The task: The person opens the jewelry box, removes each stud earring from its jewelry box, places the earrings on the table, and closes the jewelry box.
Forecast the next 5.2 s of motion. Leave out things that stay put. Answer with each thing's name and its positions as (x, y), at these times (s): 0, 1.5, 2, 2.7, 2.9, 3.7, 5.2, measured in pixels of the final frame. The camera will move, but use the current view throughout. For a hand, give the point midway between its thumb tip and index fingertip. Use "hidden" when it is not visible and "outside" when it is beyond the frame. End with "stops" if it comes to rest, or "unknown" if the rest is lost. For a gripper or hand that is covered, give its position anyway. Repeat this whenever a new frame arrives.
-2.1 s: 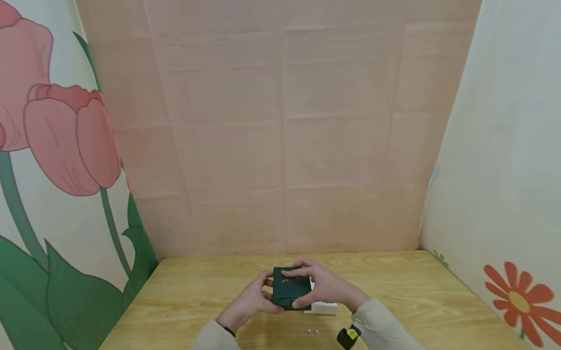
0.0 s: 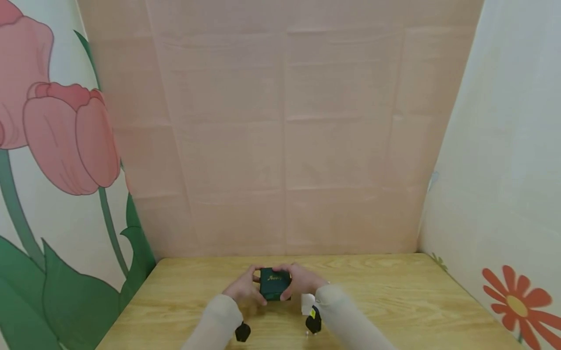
white jewelry box base with black insert: (308, 310) (308, 310) (308, 310) (308, 310) (308, 310) (322, 309) (305, 282)
white box lid with pink print: (309, 300) (309, 300) (309, 300) (309, 300) (309, 300) (324, 294) (310, 269)
left hand: (275, 286) (273, 294) (283, 280) (319, 287) (321, 291) (320, 300) (301, 262)
right hand: (287, 284) (286, 293) (297, 275) (327, 271) (326, 277) (331, 297) (317, 265)

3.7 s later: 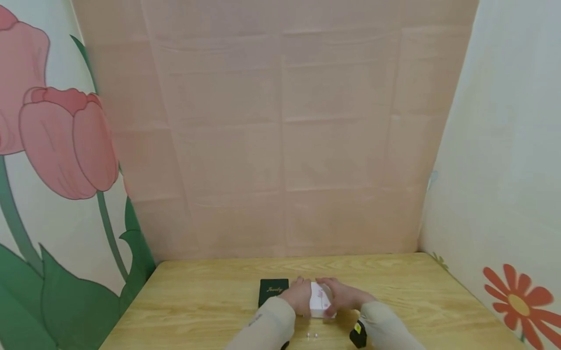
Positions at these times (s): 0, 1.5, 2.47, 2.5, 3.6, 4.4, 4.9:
white jewelry box base with black insert: (320, 312) (302, 282) (297, 289) (297, 289) (301, 297) stops
white box lid with pink print: (320, 297) (302, 267) (298, 273) (298, 273) (297, 281) stops
left hand: (320, 301) (300, 264) (301, 279) (301, 279) (305, 284) stops
right hand: (331, 298) (317, 266) (313, 272) (313, 272) (299, 289) (299, 287) (300, 281)

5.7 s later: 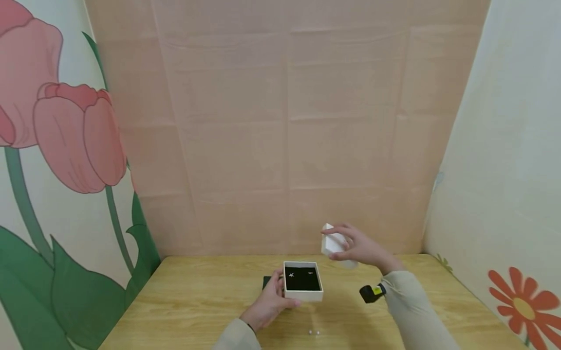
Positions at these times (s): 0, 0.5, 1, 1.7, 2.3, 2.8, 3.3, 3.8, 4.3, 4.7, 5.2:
white jewelry box base with black insert: (302, 281) (303, 282) (304, 281) (304, 281) (303, 282) (301, 290) (290, 314) (289, 324) stops
white box lid with pink print: (337, 245) (345, 271) (345, 291) (347, 295) stops
small silver stud earring: (310, 273) (310, 274) (311, 275) (311, 275) (310, 275) (310, 282) (298, 309) (298, 321) (299, 324) (299, 324) (297, 319)
silver star stud earring: (291, 275) (292, 276) (292, 276) (293, 276) (292, 276) (290, 283) (280, 305) (281, 316) (282, 318) stops
left hand: (305, 287) (306, 288) (306, 288) (306, 287) (306, 288) (303, 295) (291, 315) (291, 325) (289, 322) (288, 327) (287, 327)
right hand: (336, 247) (342, 272) (345, 292) (345, 298) (337, 283) (335, 283) (334, 284) (334, 285) stops

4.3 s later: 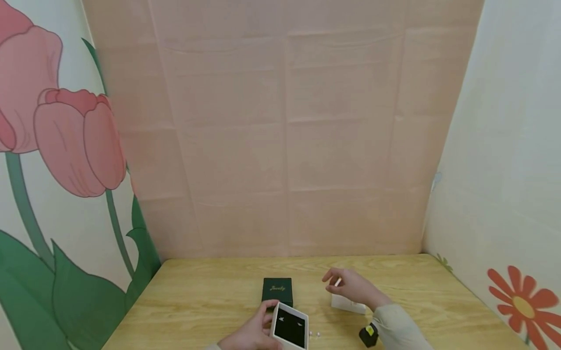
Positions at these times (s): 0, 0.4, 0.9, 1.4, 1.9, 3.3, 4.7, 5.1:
small silver stud earring: (299, 325) (298, 324) (297, 320) (297, 319) (297, 319) (297, 320) (301, 303) (309, 297)
right hand: (335, 286) (334, 287) (333, 289) (327, 295) (310, 311) (309, 323) (311, 302) (320, 295)

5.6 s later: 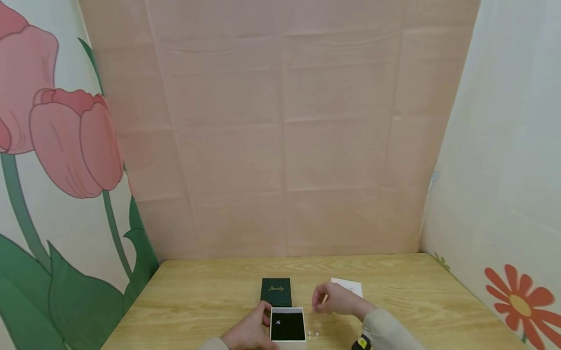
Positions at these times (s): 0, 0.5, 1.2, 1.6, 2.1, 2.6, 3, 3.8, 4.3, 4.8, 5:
small silver stud earring: (313, 311) (316, 325) (321, 333) stops
right hand: (325, 309) (331, 323) (334, 334) (335, 334) (335, 334) (319, 310) (301, 307) (293, 318) (292, 319) (289, 321) (289, 324)

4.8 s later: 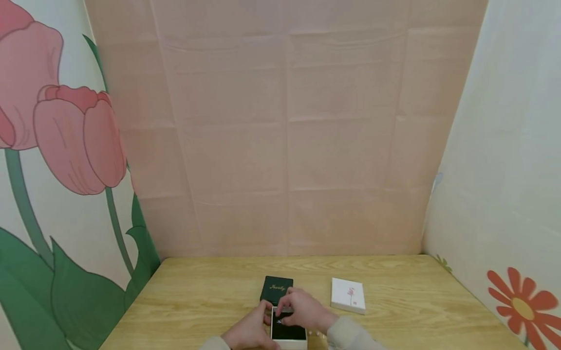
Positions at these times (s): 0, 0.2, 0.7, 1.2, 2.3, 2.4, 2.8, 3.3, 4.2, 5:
silver star stud earring: (279, 321) (279, 321) (279, 321) (279, 322) (283, 318) (284, 318) (300, 309) (325, 312) (331, 333) (329, 333)

